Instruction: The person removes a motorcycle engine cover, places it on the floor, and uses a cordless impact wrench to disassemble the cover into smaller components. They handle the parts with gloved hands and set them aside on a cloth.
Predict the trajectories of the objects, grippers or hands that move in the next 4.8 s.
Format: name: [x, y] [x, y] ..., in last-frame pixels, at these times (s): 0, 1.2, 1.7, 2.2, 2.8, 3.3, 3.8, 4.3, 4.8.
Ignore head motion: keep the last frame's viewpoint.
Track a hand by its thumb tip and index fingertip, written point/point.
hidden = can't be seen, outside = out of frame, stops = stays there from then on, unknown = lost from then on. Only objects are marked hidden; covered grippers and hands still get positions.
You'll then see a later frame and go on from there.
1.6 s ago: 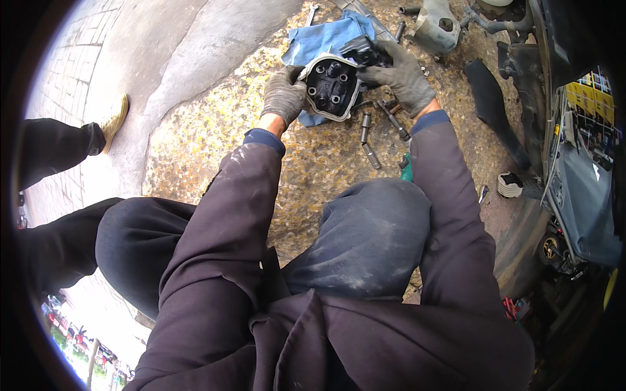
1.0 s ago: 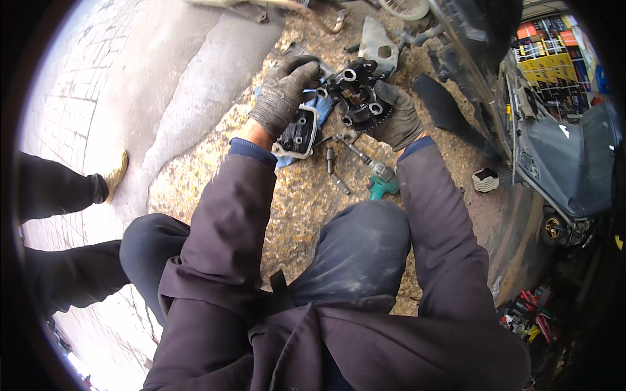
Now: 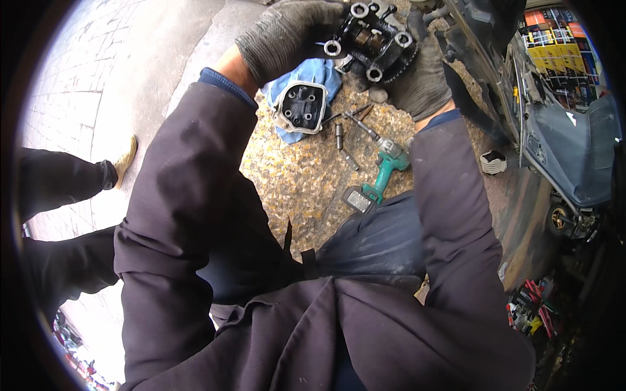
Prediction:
black camshaft and rocker arm assembly with sprocket: [372, 43] [383, 47] [380, 47] [381, 47] [387, 46] [392, 42] [387, 49] stops
left hand: [341, 23]/[355, 12] [357, 51]/[370, 33] [356, 63]/[365, 36] [355, 23]/[377, 29] [374, 46]/[378, 32] [393, 45]/[377, 22] [389, 65]/[380, 43] [385, 66]/[380, 46] [378, 34]/[380, 33]
right hand: [427, 14]/[358, 17] [423, 21]/[374, 29] [404, 38]/[385, 33] [394, 52]/[392, 28] [406, 69]/[408, 33] [407, 73]/[413, 27] [416, 51]/[404, 44] [425, 47]/[404, 52] [416, 55]/[406, 42]

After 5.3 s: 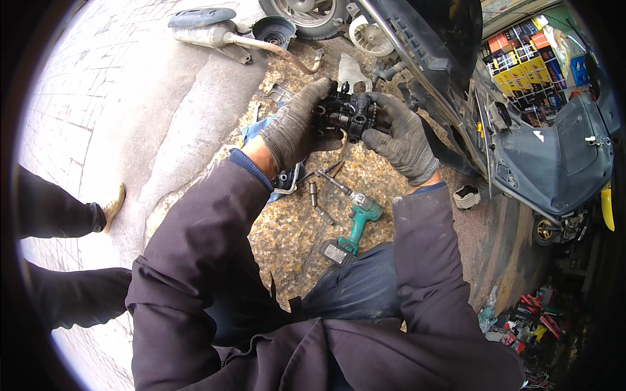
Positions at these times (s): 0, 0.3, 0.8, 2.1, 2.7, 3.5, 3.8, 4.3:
black camshaft and rocker arm assembly with sprocket: [344, 113] [340, 111] [338, 115] [337, 115] [320, 104] [282, 96] [268, 86] [252, 78]
green cordless impact wrench: [359, 219] [359, 219] [359, 219] [359, 219] [359, 219] [367, 212] [418, 175] [412, 162]
left hand: [324, 79]/[344, 97] [320, 75]/[341, 92] [330, 102]/[331, 94] [328, 85]/[343, 94] [306, 78]/[332, 83] [272, 74]/[294, 75] [254, 67]/[271, 63] [236, 60]/[251, 48]
right hand: [359, 137]/[366, 99] [353, 143]/[363, 97] [348, 141]/[361, 90] [354, 139]/[364, 91] [375, 156]/[364, 150] [360, 209]/[365, 205] [408, 181]/[406, 169] [402, 163]/[411, 132]

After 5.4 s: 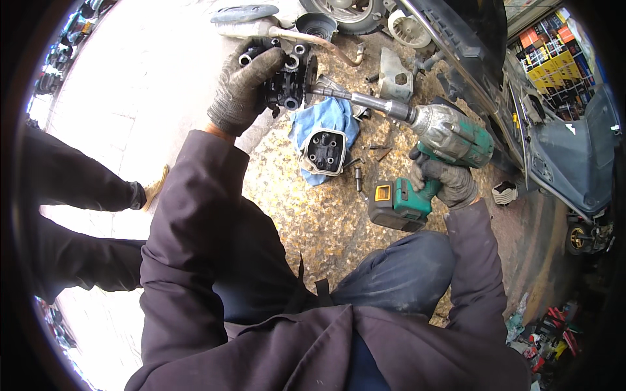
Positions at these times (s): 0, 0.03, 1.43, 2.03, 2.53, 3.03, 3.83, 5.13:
black camshaft and rocker arm assembly with sprocket: [284, 76] [284, 76] [290, 79] [297, 87] [333, 98] [383, 124] [372, 125] [347, 106]
green cordless impact wrench: [436, 152] [437, 151] [449, 155] [441, 188] [428, 214] stops
left hand: [275, 53]/[285, 43] [275, 54]/[285, 43] [283, 56]/[308, 60] [282, 54]/[301, 62] [311, 61]/[345, 74] [363, 86]/[388, 89] [344, 87]/[368, 92] [312, 63]/[364, 71]
right hand: [426, 166]/[414, 154] [425, 166]/[414, 154] [437, 171]/[424, 153] [431, 186]/[427, 182] [421, 213]/[421, 217] [419, 175]/[426, 142] [374, 160]/[389, 97] [374, 148]/[391, 105]

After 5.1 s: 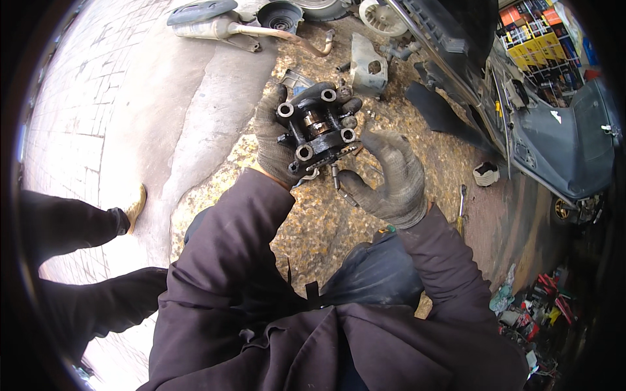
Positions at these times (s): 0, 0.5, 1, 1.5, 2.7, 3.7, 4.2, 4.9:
black camshaft and rocker arm assembly with sprocket: [317, 127] [383, 189] [418, 230] [430, 256] [423, 243] [419, 241] [417, 244] [413, 215]
left hand: [273, 81]/[334, 84] [358, 152]/[383, 165] [409, 191]/[427, 210] [441, 230]/[442, 237] [418, 218]/[440, 230] [416, 217]/[434, 225] [412, 226]/[433, 229] [410, 190]/[424, 203]
right hand: [349, 173]/[367, 131] [394, 215]/[402, 185] [418, 257]/[437, 242] [434, 276]/[454, 265] [421, 280]/[436, 265] [409, 285]/[420, 273] [407, 286]/[415, 278] [403, 291]/[411, 282]

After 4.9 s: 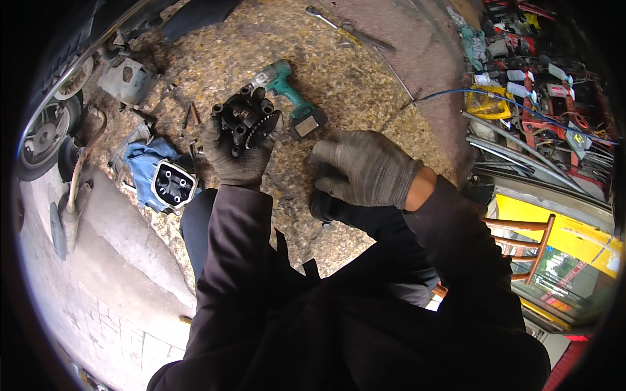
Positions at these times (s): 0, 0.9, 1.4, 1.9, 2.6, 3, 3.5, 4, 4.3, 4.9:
black camshaft and rocker arm assembly with sprocket: [246, 119] [224, 130] [283, 139] [569, 116] hidden hidden hidden [594, 84] [592, 80] [593, 77]
left hand: [207, 119]/[244, 94] [205, 116]/[219, 104] [237, 116]/[278, 94] [571, 80]/[567, 93] unknown
right hand: [326, 181]/[327, 162] [306, 156]/[304, 136] [453, 151]/[449, 149] [542, 173]/[538, 174] unknown

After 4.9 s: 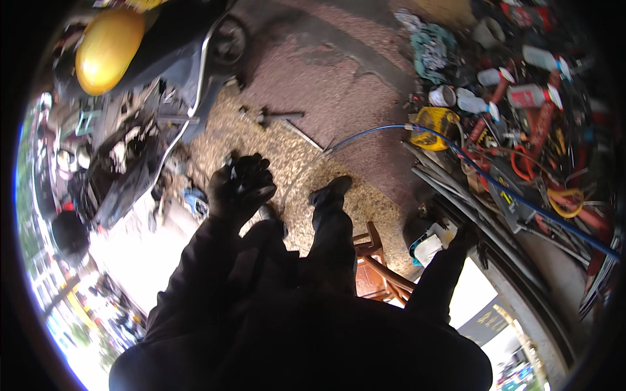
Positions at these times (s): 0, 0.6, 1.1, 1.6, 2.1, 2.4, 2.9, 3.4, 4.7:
black camshaft and rocker arm assembly with sprocket: [246, 178] [174, 245] [157, 254] [166, 246] [181, 254] [183, 254] [189, 231] [197, 214] [227, 215]
green cordless impact wrench: [234, 166] [234, 166] [234, 166] [234, 166] [234, 166] [234, 166] [234, 166] [234, 166] [211, 176]
metal locking pliers: [482, 254] [313, 249] [129, 206] [172, 220] [176, 235] [178, 235] [187, 221] [200, 210] [233, 213]
left hand: [222, 166]/[254, 158] [164, 245]/[168, 238] [153, 263]/[151, 249] [163, 256]/[161, 242] [179, 262]/[176, 248] [182, 264]/[178, 248] [185, 216]/[191, 211] [205, 208]/[209, 206] [239, 212]/[242, 214]
right hand: [477, 226]/[473, 225] [372, 211]/[373, 206] [143, 226]/[145, 220] [172, 215]/[172, 212] [173, 227]/[170, 229] [179, 232]/[176, 231] [185, 215]/[188, 219] [210, 212]/[205, 207] [215, 186]/[212, 183]

